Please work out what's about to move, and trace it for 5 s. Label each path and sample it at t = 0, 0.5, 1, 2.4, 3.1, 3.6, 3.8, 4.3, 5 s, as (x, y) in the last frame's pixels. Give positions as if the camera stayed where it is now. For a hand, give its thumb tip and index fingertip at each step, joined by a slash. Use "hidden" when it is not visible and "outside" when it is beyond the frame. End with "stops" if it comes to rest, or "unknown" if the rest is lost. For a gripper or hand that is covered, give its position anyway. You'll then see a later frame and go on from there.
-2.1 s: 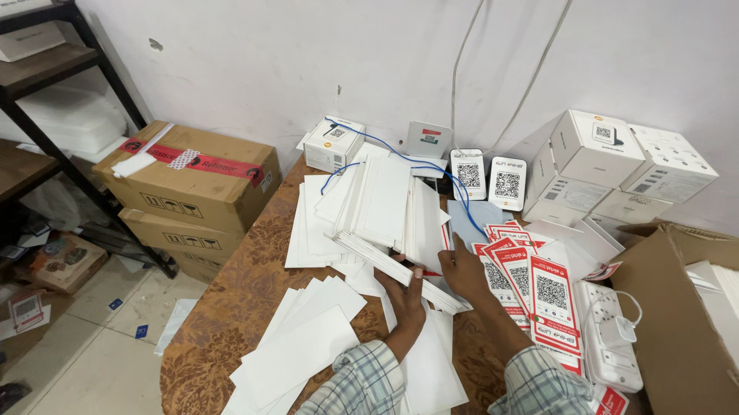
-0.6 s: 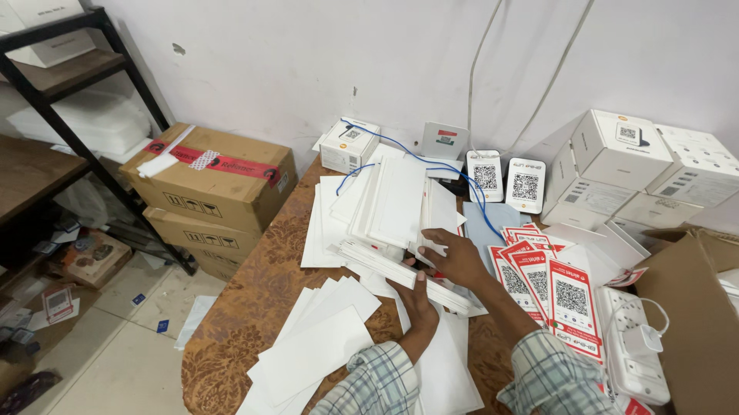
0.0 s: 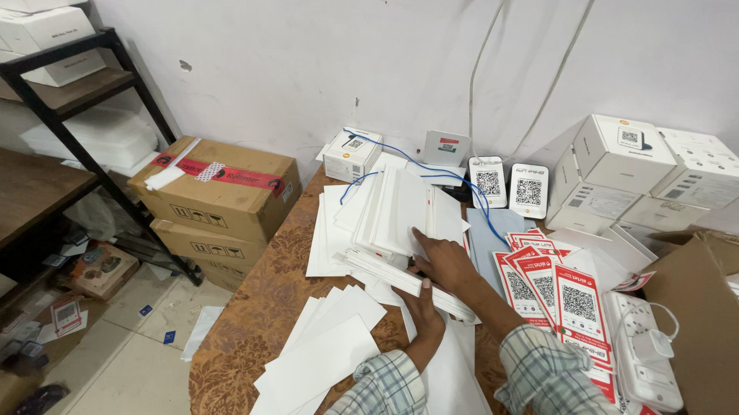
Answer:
thick stack of white cards: (406, 284) (417, 283) (421, 282) (489, 278) outside outside outside outside outside
blank white card: (406, 213) (447, 242) (439, 279) hidden hidden hidden hidden hidden hidden
left hand: (426, 282)/(405, 269) (430, 282)/(409, 267) (439, 285)/(405, 268) (552, 336)/(521, 289) outside outside outside outside outside
right hand: (417, 260)/(417, 228) (472, 287)/(474, 276) (475, 312)/(466, 299) (541, 343)/(546, 306) outside outside outside outside outside

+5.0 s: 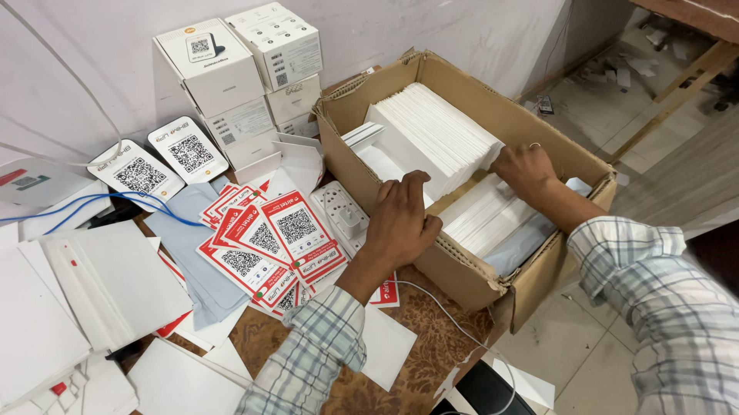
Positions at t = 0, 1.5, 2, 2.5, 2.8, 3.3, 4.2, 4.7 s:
thick stack of white cards: (473, 205) (471, 206) (507, 220) hidden hidden hidden hidden hidden
thin stack of white cards: hidden hidden hidden hidden hidden hidden (86, 328) (115, 383)
left hand: (431, 218)/(423, 178) (428, 215)/(423, 190) (425, 221)/(424, 190) (194, 259)/(154, 243) (175, 305)/(133, 291) (119, 304)/(36, 324) (96, 365)/(54, 353) (109, 389)/(46, 372)
right hand: (516, 179)/(497, 169) (475, 200)/(475, 196) (511, 189)/(515, 178) (432, 155)/(434, 124) (245, 247)/(241, 219) (188, 315)/(186, 263) (179, 338)/(151, 324) (162, 393)/(135, 374)

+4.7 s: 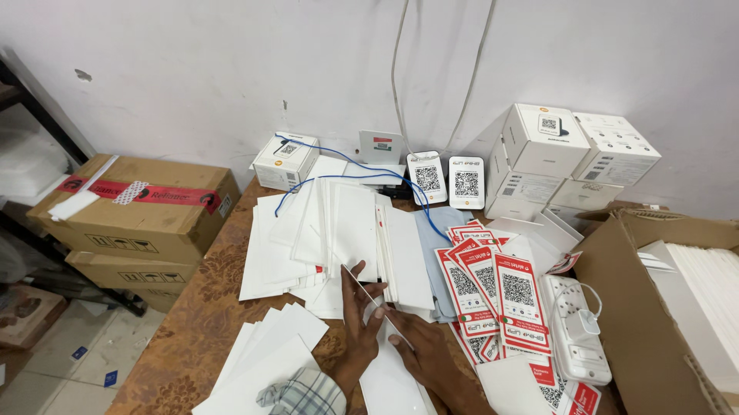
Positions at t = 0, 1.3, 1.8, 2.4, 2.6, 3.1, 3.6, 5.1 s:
thin stack of white cards: (375, 305) (344, 294) (347, 292) (358, 285) (357, 284) (346, 287) (348, 286) (342, 290)
left hand: (381, 308)/(344, 265) (350, 311)/(338, 270) (359, 312)/(345, 269) (368, 303)/(346, 267) (368, 307)/(349, 267) (361, 311)/(341, 268) (363, 307)/(339, 269) (359, 310)/(328, 270)
right hand: (391, 338)/(388, 310) (418, 315)/(412, 291) (430, 311)/(432, 284) (413, 334)/(403, 315) (408, 342)/(395, 324) (412, 321)/(404, 306) (411, 316)/(410, 294) (397, 345)/(390, 320)

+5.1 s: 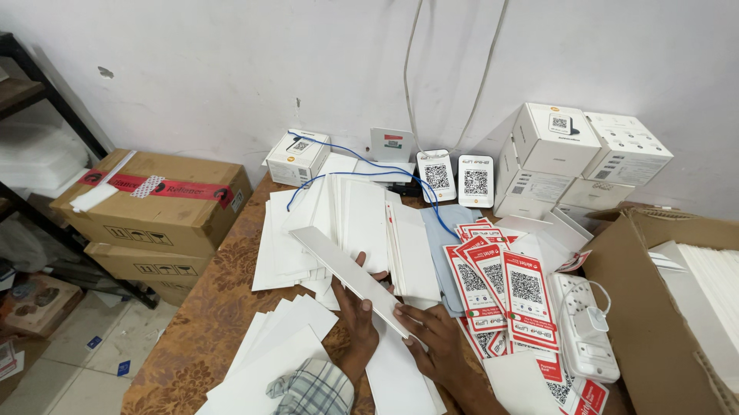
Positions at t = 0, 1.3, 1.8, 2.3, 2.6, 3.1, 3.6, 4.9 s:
blank white card: (416, 254) (431, 247) (371, 275) hidden hidden hidden hidden hidden
right hand: (405, 334)/(398, 310) (450, 293)/(452, 294) (419, 319)/(417, 301) (420, 327)/(405, 305) (414, 313)/(421, 280) (422, 307)/(420, 284) (436, 301)/(436, 283) (419, 309)/(418, 285)

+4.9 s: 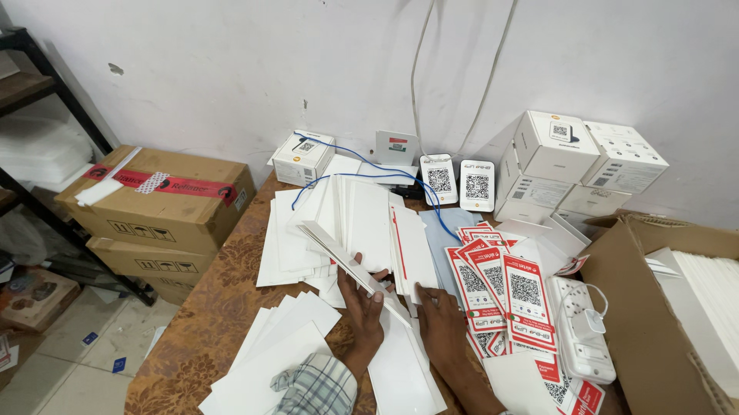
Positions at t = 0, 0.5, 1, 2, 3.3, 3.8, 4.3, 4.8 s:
red QR code card: hidden (411, 250) (411, 250) (411, 250) (496, 260) (490, 268) (490, 268) hidden
red QR code card: hidden hidden hidden hidden (415, 267) (415, 268) (453, 250) (488, 273)
right hand: (421, 310)/(420, 286) (438, 297)/(441, 279) (413, 317)/(406, 297) (407, 308)/(418, 274) (505, 288)/(503, 276) (420, 316)/(428, 282) (489, 280)/(493, 260) (497, 307)/(495, 293)

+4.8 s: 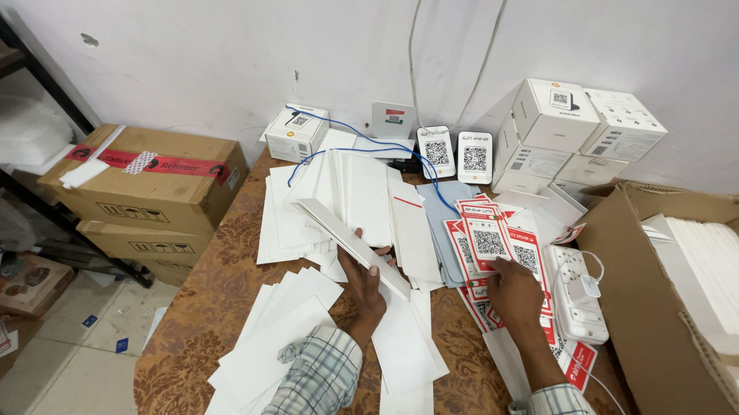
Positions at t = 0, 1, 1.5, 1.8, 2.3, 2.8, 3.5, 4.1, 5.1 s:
red QR code card: (413, 236) (419, 233) (479, 223) (499, 239) (498, 246) hidden hidden hidden hidden
red QR code card: hidden (409, 234) (409, 234) (409, 234) (414, 237) (483, 220) (490, 241) (490, 241) hidden
red QR code card: hidden hidden hidden hidden hidden (412, 234) (412, 234) (411, 239) (496, 245)
right hand: (496, 273)/(493, 260) (432, 273)/(431, 261) (510, 250)/(505, 245) (508, 265)/(516, 257) (417, 296)/(424, 262) (509, 254)/(502, 266) (409, 281)/(421, 246) (416, 281)/(415, 266) (457, 285)/(458, 261)

